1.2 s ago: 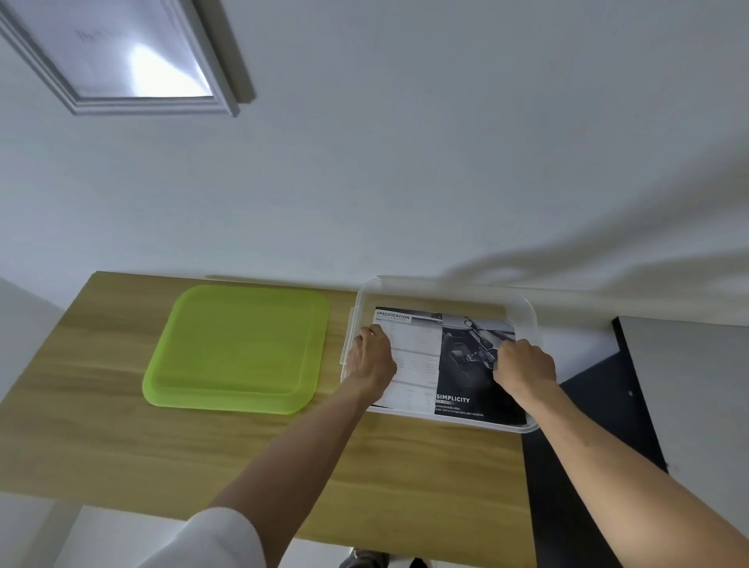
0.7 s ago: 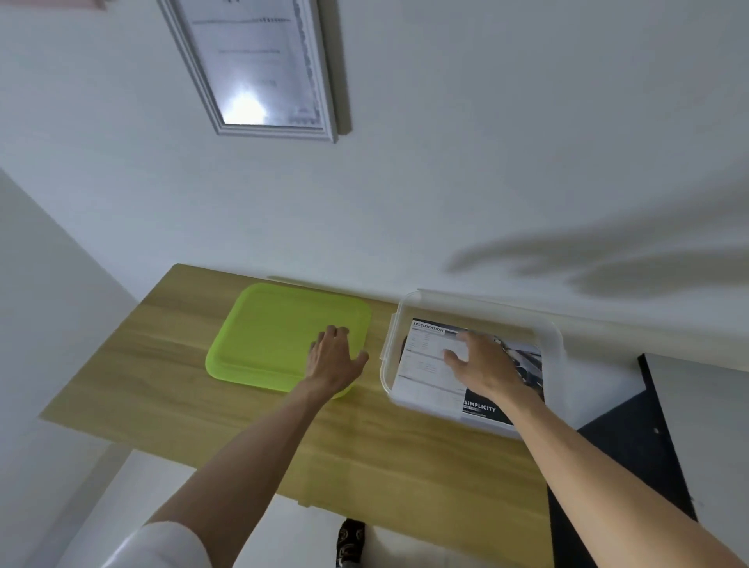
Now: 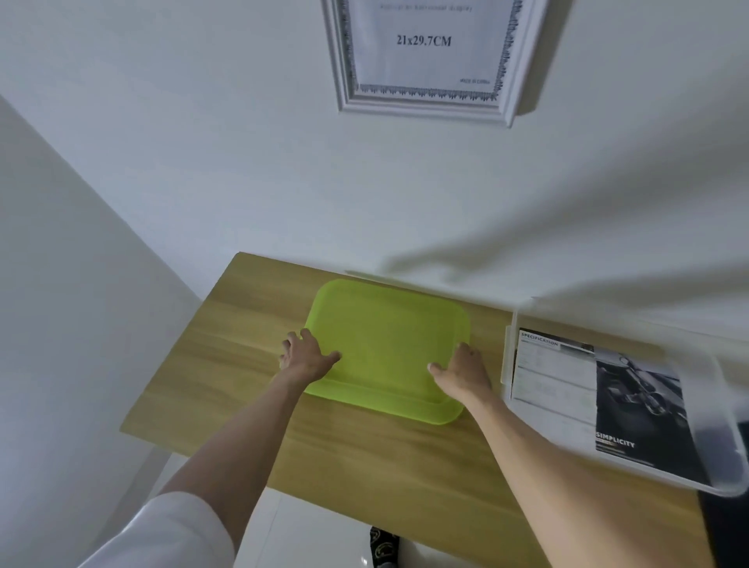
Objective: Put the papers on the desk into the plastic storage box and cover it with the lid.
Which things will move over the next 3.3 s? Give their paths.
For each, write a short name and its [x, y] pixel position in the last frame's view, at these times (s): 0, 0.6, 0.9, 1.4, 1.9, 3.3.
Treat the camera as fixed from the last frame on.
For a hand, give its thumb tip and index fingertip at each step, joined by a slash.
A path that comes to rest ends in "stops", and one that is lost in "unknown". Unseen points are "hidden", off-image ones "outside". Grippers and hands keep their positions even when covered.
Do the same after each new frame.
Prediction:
green plastic lid: [386, 349] [382, 355] [386, 345] [560, 387] [638, 398] [617, 395]
left hand: [341, 352]/[303, 333] [326, 351]/[297, 338] [328, 342]/[302, 327] [488, 374]/[470, 370] [563, 379]/[529, 374] [593, 386]/[563, 339]
right hand: [430, 363]/[463, 346] [433, 370]/[459, 365] [441, 355]/[464, 348] [637, 408]/[646, 394] [719, 418]/[732, 422] [649, 389]/[659, 359]

